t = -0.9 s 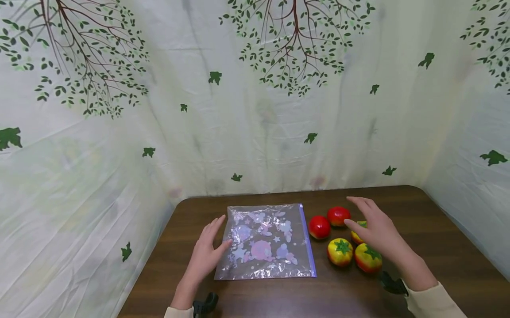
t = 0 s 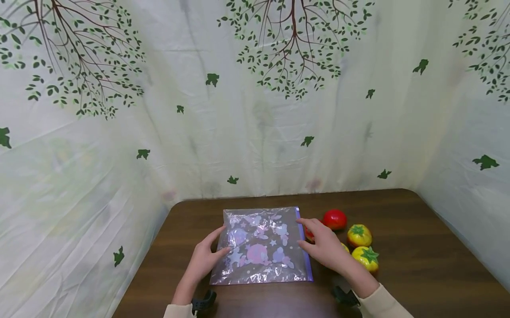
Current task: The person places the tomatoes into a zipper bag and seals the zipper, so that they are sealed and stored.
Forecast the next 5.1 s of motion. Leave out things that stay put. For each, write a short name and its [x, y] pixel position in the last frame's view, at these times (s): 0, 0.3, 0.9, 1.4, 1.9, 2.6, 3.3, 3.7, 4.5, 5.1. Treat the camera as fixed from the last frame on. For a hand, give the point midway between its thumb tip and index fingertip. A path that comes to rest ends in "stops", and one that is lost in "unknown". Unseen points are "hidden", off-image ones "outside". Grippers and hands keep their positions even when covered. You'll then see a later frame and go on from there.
left hand: [221, 236] [220, 238] [219, 244] [217, 247] [216, 249] [216, 251] [217, 239] [224, 231] [263, 220] [278, 223]
right hand: [289, 232] [285, 239] [285, 243] [289, 240] [290, 239] [289, 232] [285, 229] [286, 227] [285, 224] [282, 224]

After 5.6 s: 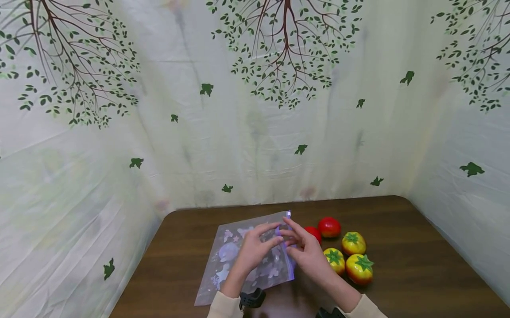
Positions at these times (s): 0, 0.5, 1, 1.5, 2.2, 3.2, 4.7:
right hand: [277, 233] [275, 233] [278, 231] [287, 228] [300, 227] [297, 241] [299, 244]

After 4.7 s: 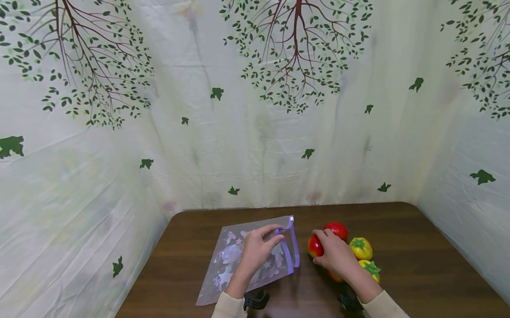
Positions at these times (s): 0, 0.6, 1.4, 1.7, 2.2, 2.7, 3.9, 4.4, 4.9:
red tomato with yellow patch: [317, 246] [318, 242] [319, 239] [319, 237] [319, 235] [316, 233] [306, 237] [302, 240] [299, 242]
left hand: [276, 232] [274, 229] [272, 231] [272, 230] [270, 228] [269, 226] stops
right hand: [305, 248] [306, 242] [307, 238] [307, 236] [307, 234] [304, 232] [294, 236] [291, 238] [289, 238]

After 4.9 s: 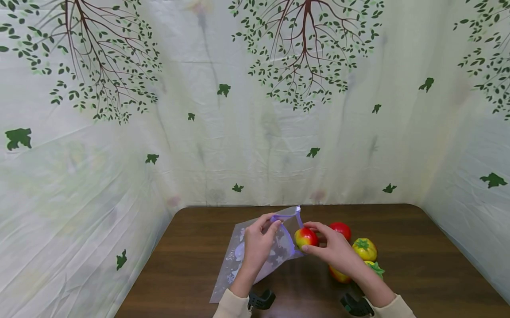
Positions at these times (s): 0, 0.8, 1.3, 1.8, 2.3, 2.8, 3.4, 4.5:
red tomato with yellow patch: [306, 238] [305, 239] [305, 240] [296, 245] hidden hidden hidden hidden
right hand: [295, 235] [294, 236] [295, 236] [295, 236] [296, 237] [297, 236] [300, 237] [316, 247]

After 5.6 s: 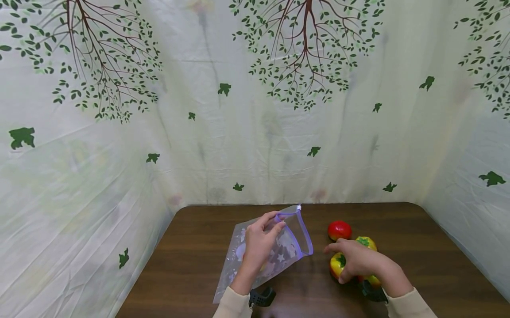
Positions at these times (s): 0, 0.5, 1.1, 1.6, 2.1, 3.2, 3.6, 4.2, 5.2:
yellow-red tomato with green stem: [340, 266] [338, 263] [336, 258] [336, 254] [333, 252] [329, 238] [326, 234] [320, 231] [308, 231]
right hand: [324, 267] [323, 265] [322, 261] [321, 256] [317, 252] [313, 238] [310, 232] [304, 228] [294, 227]

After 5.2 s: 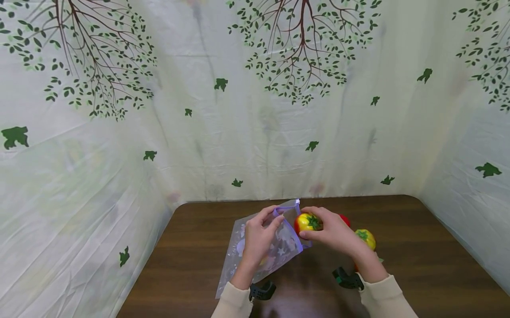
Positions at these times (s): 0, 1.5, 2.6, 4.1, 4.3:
yellow-red tomato with green stem: [308, 226] [300, 229] [298, 234] [278, 250] [278, 249]
right hand: [293, 222] [287, 223] [286, 230] [293, 229] [295, 228]

